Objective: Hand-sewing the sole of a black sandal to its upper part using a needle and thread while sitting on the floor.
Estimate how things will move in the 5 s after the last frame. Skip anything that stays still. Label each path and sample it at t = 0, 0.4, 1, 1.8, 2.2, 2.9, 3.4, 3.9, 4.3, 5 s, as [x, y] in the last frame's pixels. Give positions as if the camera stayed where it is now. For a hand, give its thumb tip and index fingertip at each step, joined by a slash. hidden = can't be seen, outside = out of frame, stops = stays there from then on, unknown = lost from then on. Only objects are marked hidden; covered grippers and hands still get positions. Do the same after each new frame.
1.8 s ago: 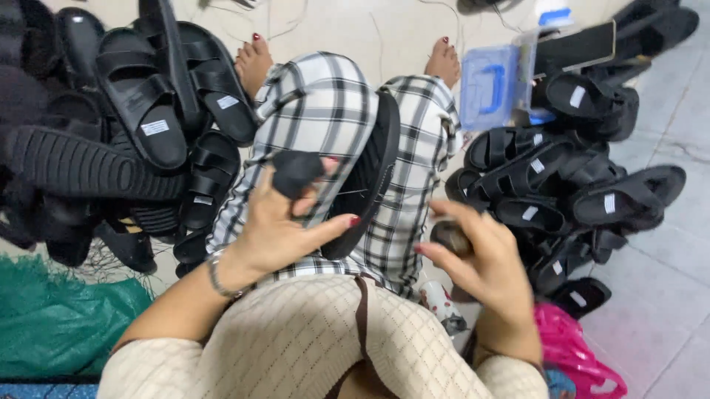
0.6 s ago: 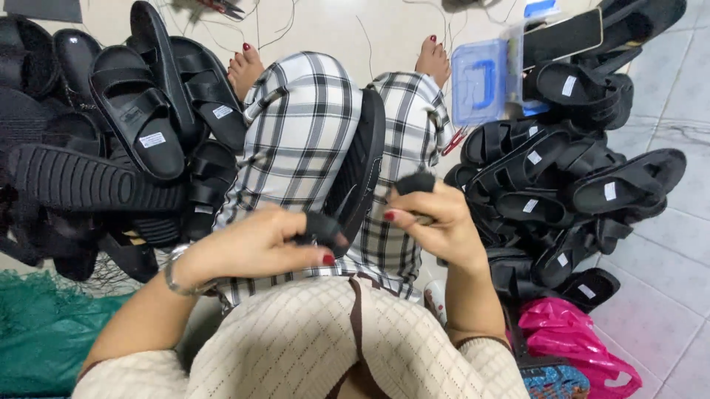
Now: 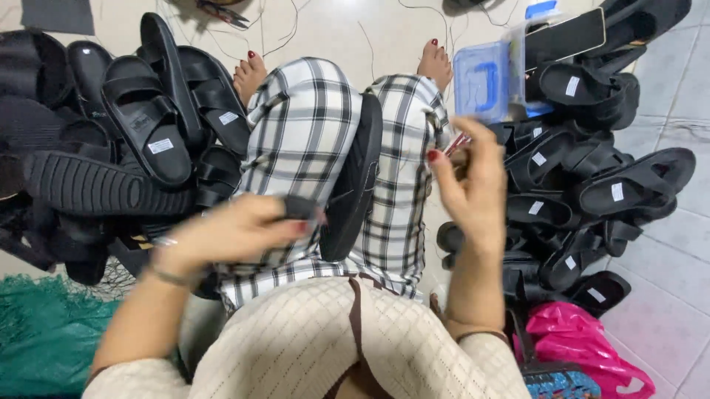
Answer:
black sandal with partly stitched sole: [353, 177] [358, 171] [355, 173] [356, 182] [363, 167] [363, 150] [350, 179] [350, 179] [355, 181] [359, 178]
wooden-handled sewing awl: [458, 164] [418, 190] [410, 189] [399, 188] [393, 185] [417, 203] [444, 223] [457, 202] [422, 192] [407, 218]
thin sewing thread: [355, 194] [348, 187] [344, 184] [354, 181] [359, 180] [362, 185] [350, 187] [345, 183] [356, 180] [353, 180]
left hand: [304, 231]/[303, 242] [346, 219]/[361, 113] [366, 223]/[374, 124] [329, 218]/[321, 214] [368, 220]/[353, 194] [373, 208]/[361, 159] [356, 216]/[339, 160] [318, 199]/[277, 154] [346, 202]/[342, 166] [330, 187]/[330, 167]
right hand: [440, 151]/[456, 122] [413, 199]/[386, 181] [411, 207]/[378, 177] [397, 187]/[408, 201] [398, 191]/[382, 185] [412, 203]/[385, 177] [406, 226]/[426, 190] [418, 213]/[430, 191] [390, 195]/[394, 200] [412, 210]/[388, 187]

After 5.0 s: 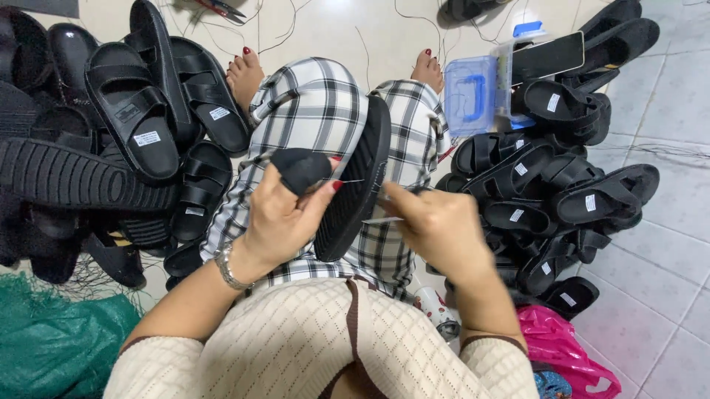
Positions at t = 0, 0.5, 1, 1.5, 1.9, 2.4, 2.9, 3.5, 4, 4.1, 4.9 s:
black sandal with partly stitched sole: [357, 177] [357, 177] [357, 177] [351, 167] [352, 171] [358, 168] [361, 165] [361, 176] [370, 170] [373, 167] [375, 182]
wooden-handled sewing awl: [404, 219] [422, 209] [435, 187] [379, 183] [458, 187] [413, 192] [413, 192] [397, 211] [391, 196] [392, 199] [408, 232]
thin sewing thread: [353, 181] [358, 183] [375, 173] [364, 177] [355, 181] [345, 185] [349, 183] [347, 201] [360, 186] [359, 187] [354, 194]
left hand: [331, 187]/[333, 167] [349, 217]/[320, 209] [352, 216]/[313, 228] [350, 246]/[337, 218] [286, 245]/[270, 251] [351, 212]/[375, 122] [357, 212]/[375, 121] [338, 212]/[328, 199] [363, 215]/[346, 198] [367, 215]/[348, 199] [350, 206]/[346, 177]
right hand: [408, 213]/[387, 189] [385, 206]/[389, 181] [402, 168]/[399, 177] [360, 173]/[376, 117] [424, 185]/[431, 151] [403, 202]/[384, 177] [409, 210]/[383, 175] [398, 219]/[387, 198] [398, 209]/[384, 196] [409, 219]/[389, 204] [405, 230]/[389, 209]

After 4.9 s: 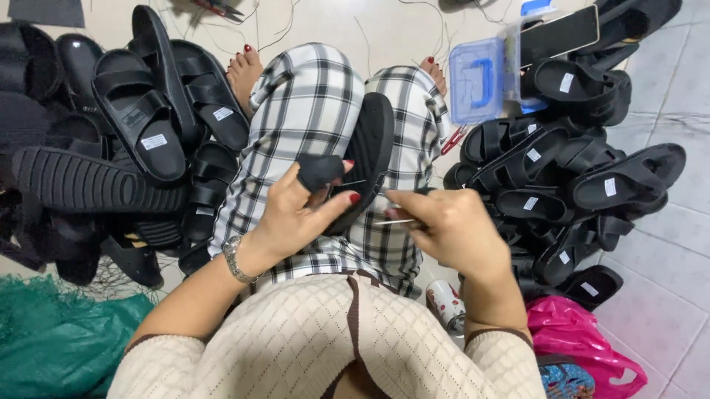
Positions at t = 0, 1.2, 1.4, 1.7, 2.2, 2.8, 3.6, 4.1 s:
black sandal with partly stitched sole: [367, 161] [367, 161] [367, 161] [367, 161] [367, 161] [364, 162] [359, 173] [366, 157]
wooden-handled sewing awl: [409, 221] [567, 203] [428, 208] [437, 200] [438, 168] [422, 191] [404, 184] [393, 181]
thin sewing thread: [353, 183] [370, 183] [359, 178] [357, 180] [354, 182] [350, 186] [348, 184] [365, 175]
left hand: [349, 194]/[343, 164] [212, 141]/[200, 110] [332, 194]/[328, 167] [345, 220]/[368, 200] [312, 235]/[289, 256] [357, 215]/[376, 121] [371, 221]/[377, 119] [354, 200]/[356, 186]
right hand: [406, 218]/[389, 197] [561, 172]/[560, 164] [389, 209]/[399, 155] [402, 203]/[401, 210] [406, 166]/[413, 143] [417, 203]/[388, 179] [394, 196]/[383, 168] [401, 192]/[394, 183]

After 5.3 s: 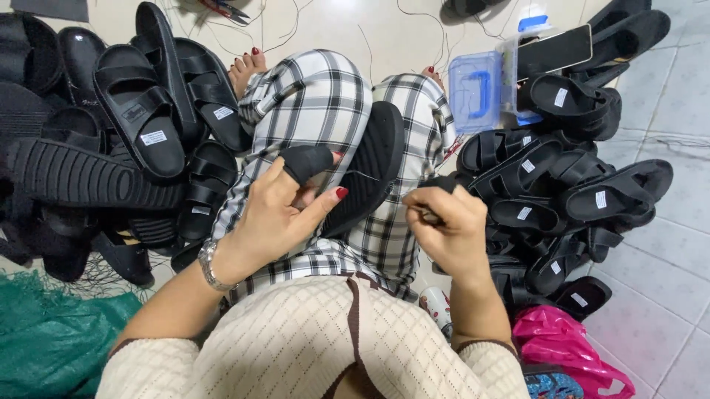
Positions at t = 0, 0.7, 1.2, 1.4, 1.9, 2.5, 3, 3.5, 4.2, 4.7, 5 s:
wooden-handled sewing awl: [428, 215] [539, 222] [452, 178] [440, 173] [426, 186] [428, 181] [406, 177] [400, 181] [443, 199] [472, 198] [448, 199]
thin sewing thread: [362, 174] [363, 179] [386, 182] [377, 182] [355, 182] [356, 181] [363, 179] [370, 178] [366, 172] [357, 170] [360, 173]
left hand: [337, 190]/[332, 162] [225, 128]/[217, 97] [359, 198]/[315, 198] [350, 229]/[313, 241] [345, 207]/[338, 104] [368, 216]/[376, 134] [368, 213]/[386, 127] [360, 196]/[360, 179] [361, 206]/[353, 151] [293, 170]/[288, 163] [307, 170]/[300, 139]
right hand: [411, 208]/[406, 203] [526, 201]/[527, 165] [442, 171]/[424, 179] [414, 155]/[409, 168] [420, 195]/[393, 174] [435, 195]/[394, 170] [401, 186]/[390, 169] [410, 190]/[406, 182] [405, 211]/[406, 199] [480, 164]/[475, 148] [429, 193]/[434, 146]

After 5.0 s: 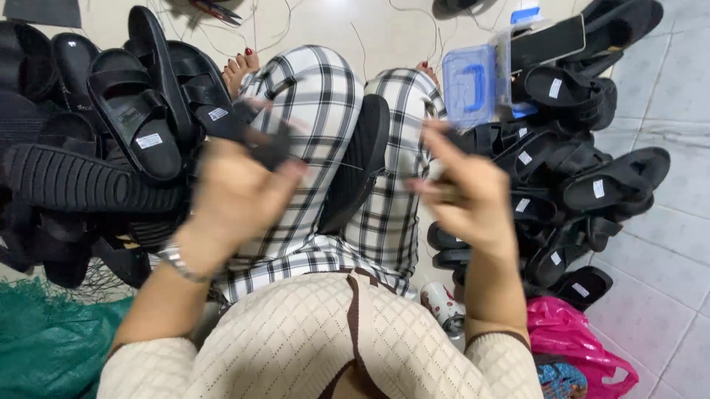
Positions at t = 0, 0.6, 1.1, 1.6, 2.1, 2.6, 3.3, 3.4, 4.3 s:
wooden-handled sewing awl: [442, 191] [440, 160] [427, 176] [417, 189] [396, 181] [396, 180] [389, 173] [387, 176] [449, 223]
thin sewing thread: [353, 167] [375, 174] [347, 176] [349, 173] [348, 169] [352, 168] [357, 167] [358, 169] [375, 178]
left hand: [300, 165]/[292, 135] [347, 211]/[312, 219] [192, 137]/[165, 155] [358, 212]/[376, 121] [359, 212]/[353, 134] [366, 212]/[360, 129] [333, 217]/[346, 199] [350, 187]/[350, 172] [363, 200]/[340, 166]
right hand: [424, 185]/[426, 137] [397, 145]/[392, 156] [454, 189]/[431, 156] [411, 203]/[383, 172] [401, 194]/[378, 170] [404, 201]/[384, 172] [393, 190]/[391, 179] [395, 189]/[390, 183] [472, 246]/[425, 197]

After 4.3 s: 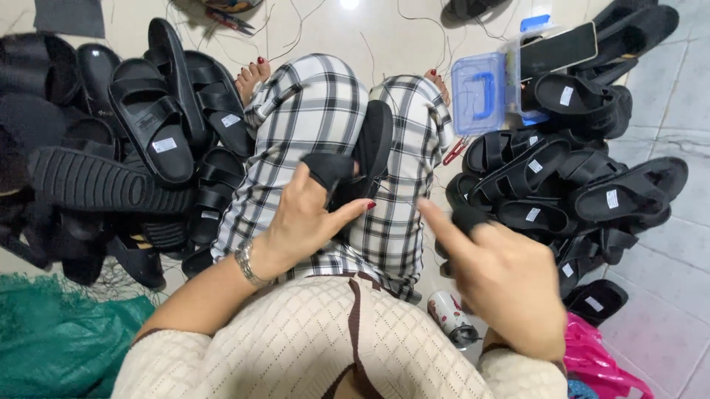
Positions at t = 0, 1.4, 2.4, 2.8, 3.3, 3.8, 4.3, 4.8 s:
wooden-handled sewing awl: [449, 231] [418, 181] [415, 188] [392, 192] [528, 225] [432, 219] [409, 232] [487, 162]
thin sewing thread: [377, 184] [357, 179] [356, 176] [347, 174] [359, 171] [352, 179] [374, 184] hidden
left hand: [366, 205]/[344, 171] [335, 187]/[336, 164] [306, 177]/[304, 155] [305, 174]/[304, 155] [102, 99]/[85, 113] [342, 212]/[318, 199] [343, 223]/[308, 231] [217, 225]/[222, 230]
right hand: [473, 254]/[426, 203] [427, 167]/[420, 170] [419, 155]/[405, 155] [398, 158]/[392, 154] [522, 190]/[520, 171] [405, 198]/[403, 192] [381, 217]/[374, 223] [470, 155]/[467, 144]

